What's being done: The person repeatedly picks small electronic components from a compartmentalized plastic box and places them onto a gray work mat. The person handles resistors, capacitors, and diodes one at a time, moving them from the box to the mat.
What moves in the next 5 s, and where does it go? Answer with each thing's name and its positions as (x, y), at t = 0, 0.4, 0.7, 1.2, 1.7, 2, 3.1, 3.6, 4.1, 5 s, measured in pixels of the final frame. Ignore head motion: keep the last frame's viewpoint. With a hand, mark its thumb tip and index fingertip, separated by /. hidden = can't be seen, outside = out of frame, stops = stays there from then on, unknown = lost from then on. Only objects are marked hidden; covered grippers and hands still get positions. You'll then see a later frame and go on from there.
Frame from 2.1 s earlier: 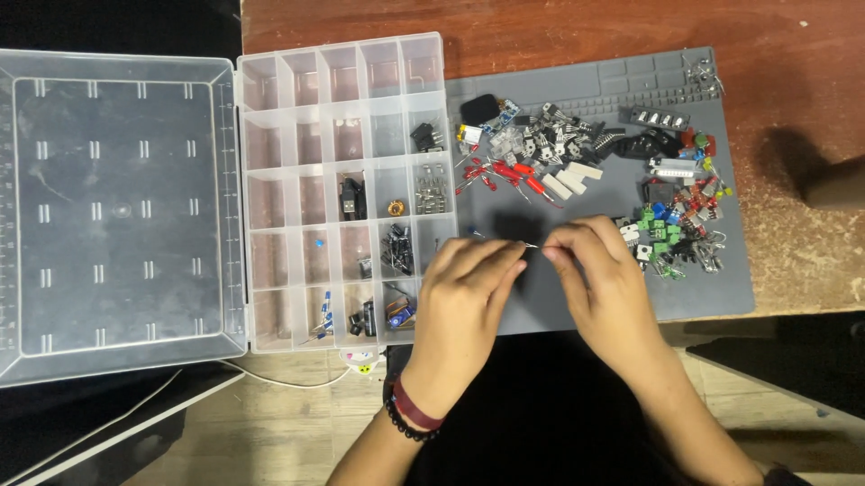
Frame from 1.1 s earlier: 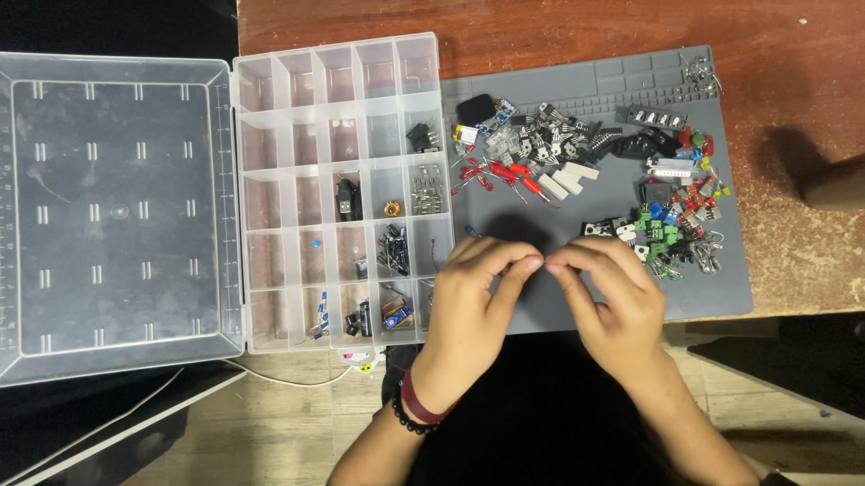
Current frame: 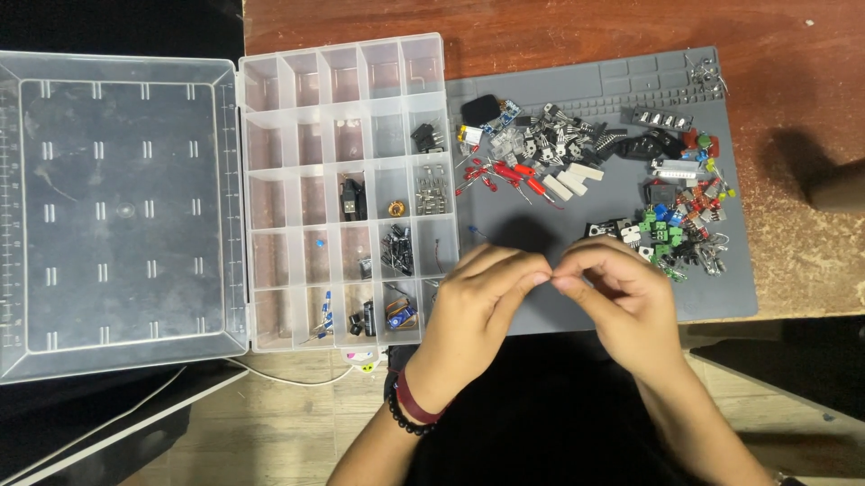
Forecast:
small component with thin wire leads: (551, 277) (550, 272) (550, 269) (558, 275) (562, 275) (563, 270) (558, 283) (561, 281) (561, 274) (564, 289)
left hand: (538, 271)/(553, 265) (540, 268)/(544, 266) (545, 267)/(547, 267) (546, 273)/(557, 268) (544, 282)/(551, 277) (550, 279)/(553, 272) (543, 279)/(565, 273) (551, 277)/(559, 272) (552, 272)/(557, 272) (560, 286)/(563, 286)
right hand: (553, 273)/(554, 275) (555, 275)/(558, 271) (556, 270)/(557, 265) (566, 268)/(566, 270) (568, 276)/(570, 281) (570, 270)/(573, 276) (565, 279)/(563, 281) (567, 276)/(569, 276) (568, 266)/(573, 273) (567, 288)/(570, 288)

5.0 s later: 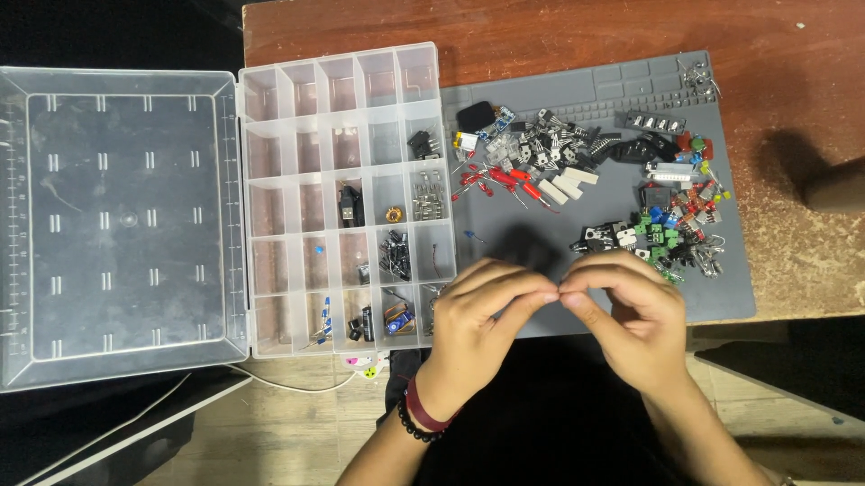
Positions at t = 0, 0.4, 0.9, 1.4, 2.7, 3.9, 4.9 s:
small component with thin wire leads: (558, 292) (564, 292) (552, 281) (500, 290) hidden hidden hidden
small blue component with wire leads: (470, 235) (470, 235) (470, 235) (470, 235) (468, 256) (534, 283) (540, 281)
left hand: (554, 289)/(556, 289) (555, 290)/(560, 283) (542, 280)/(554, 276) (484, 295)/(497, 291) (449, 283)/(451, 252) (528, 282)/(536, 278) (535, 284)/(537, 274)
right hand: (562, 291)/(565, 291) (571, 289)/(570, 291) (568, 283)/(561, 287) (552, 282)/(548, 286) (490, 260)/(489, 256) (546, 276)/(542, 278) (547, 278)/(546, 283)

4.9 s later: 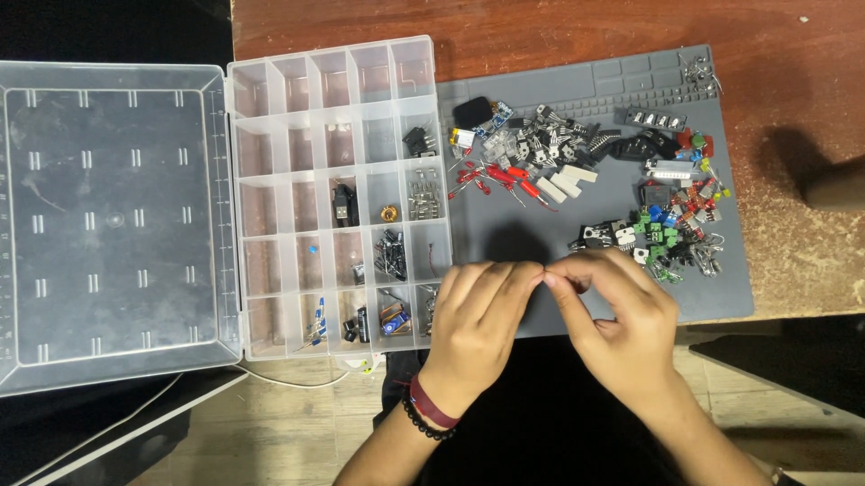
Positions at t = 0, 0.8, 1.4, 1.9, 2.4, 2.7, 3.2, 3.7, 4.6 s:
small blue component with wire leads: (545, 271) (546, 285) (549, 273) (546, 274) (546, 268) (547, 280) (433, 296) (317, 318) hidden
left hand: (538, 276)/(540, 266) (537, 281)/(544, 274) (537, 269)/(545, 267) (538, 278)/(543, 264) (539, 267)/(540, 259) (537, 273)/(546, 271) (431, 302)/(426, 286) (316, 331)/(309, 327) (416, 317)/(415, 300)
right hand: (550, 269)/(549, 274) (552, 275)/(552, 278) (557, 262)/(558, 272) (558, 274)/(570, 270) (556, 264)/(564, 267) (553, 273)/(552, 276) (573, 278)/(574, 276) (568, 256)/(572, 267) (529, 199)/(530, 190)

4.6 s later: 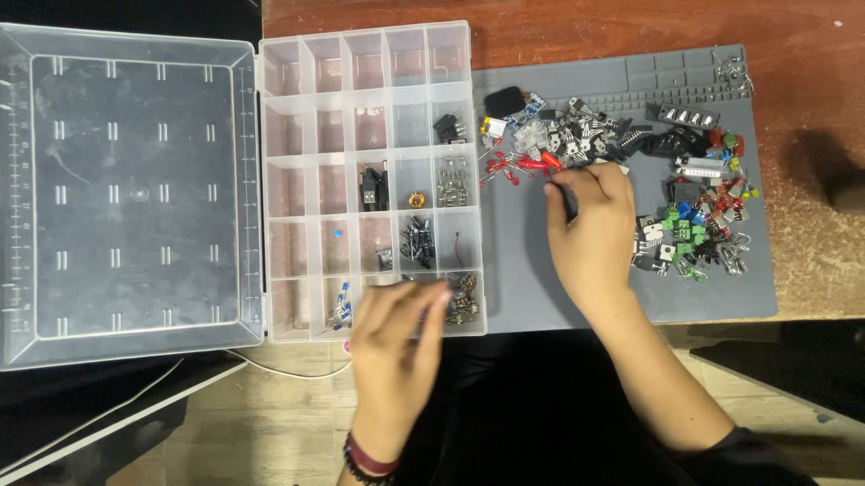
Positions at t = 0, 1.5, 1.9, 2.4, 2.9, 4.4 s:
small diode with silver leads: (553, 185) (561, 256) (557, 261) (568, 258) (570, 261) (577, 264)
left hand: (444, 299)/(444, 283) (547, 268)/(552, 252) (543, 265)/(549, 256) (553, 261)/(564, 252) (550, 262)/(562, 257) (566, 269)/(575, 262)
right hand: (555, 188)/(556, 179) (567, 256)/(563, 256) (561, 264)/(562, 257) (572, 257)/(577, 253) (570, 265)/(574, 258) (579, 264)/(581, 264)

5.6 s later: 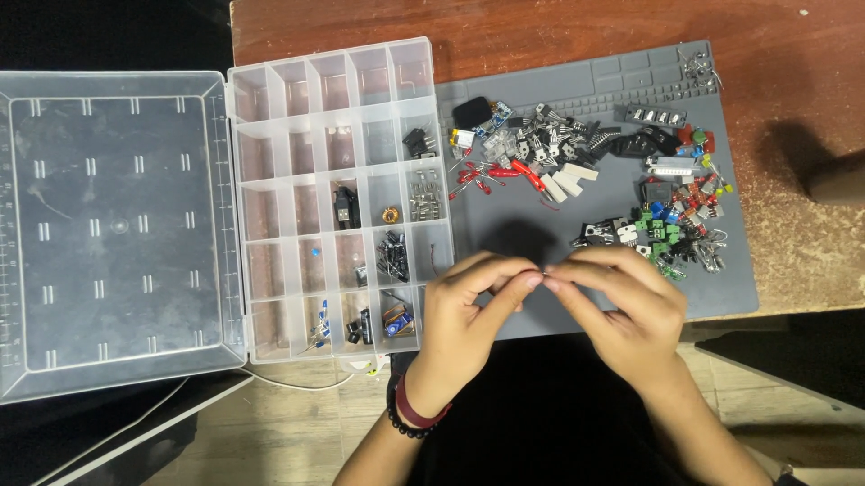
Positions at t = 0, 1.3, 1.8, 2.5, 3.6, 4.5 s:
small diode with silver leads: (543, 275) (545, 272) (542, 276) (454, 216) hidden hidden
left hand: (537, 277)/(540, 272) (534, 269)/(539, 265) (533, 273)/(545, 263) (447, 220)/(444, 214) (370, 139)/(364, 141) (505, 268)/(507, 252)
right hand: (552, 274)/(552, 272) (544, 270)/(549, 266) (548, 273)/(552, 273) (574, 256)/(575, 258) (610, 246)/(615, 240) (583, 250)/(587, 230)

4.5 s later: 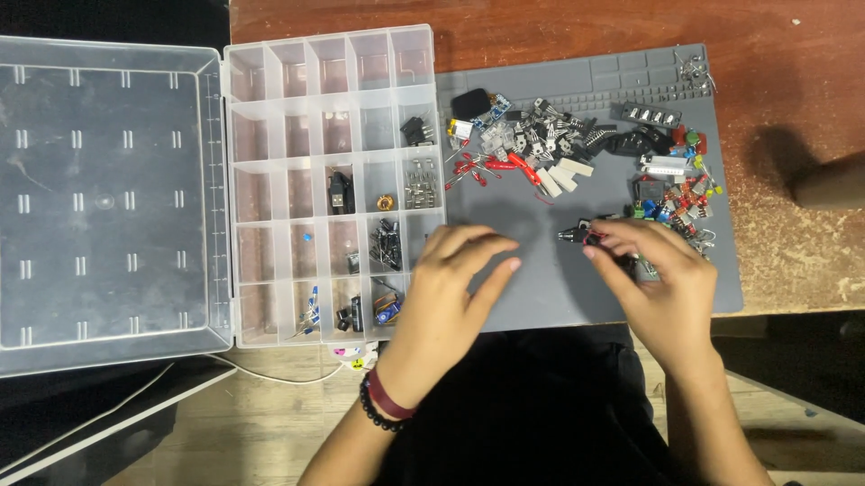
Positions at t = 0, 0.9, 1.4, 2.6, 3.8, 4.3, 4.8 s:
twisted red and black wire with connector: (593, 239) (539, 269) (531, 276) (532, 280) (521, 279) (528, 281) (529, 281)
left hand: (514, 262)/(516, 246) (537, 279)/(538, 257) (526, 273)/(522, 251) (508, 290)/(520, 276) (493, 268)/(500, 303) (514, 279)/(522, 275) (516, 278)/(525, 286)
right hand: (589, 248)/(594, 229) (545, 274)/(548, 274) (557, 269)/(544, 245) (555, 285)/(570, 226) (550, 277)/(547, 274) (538, 288)/(534, 278) (544, 280)/(545, 273)

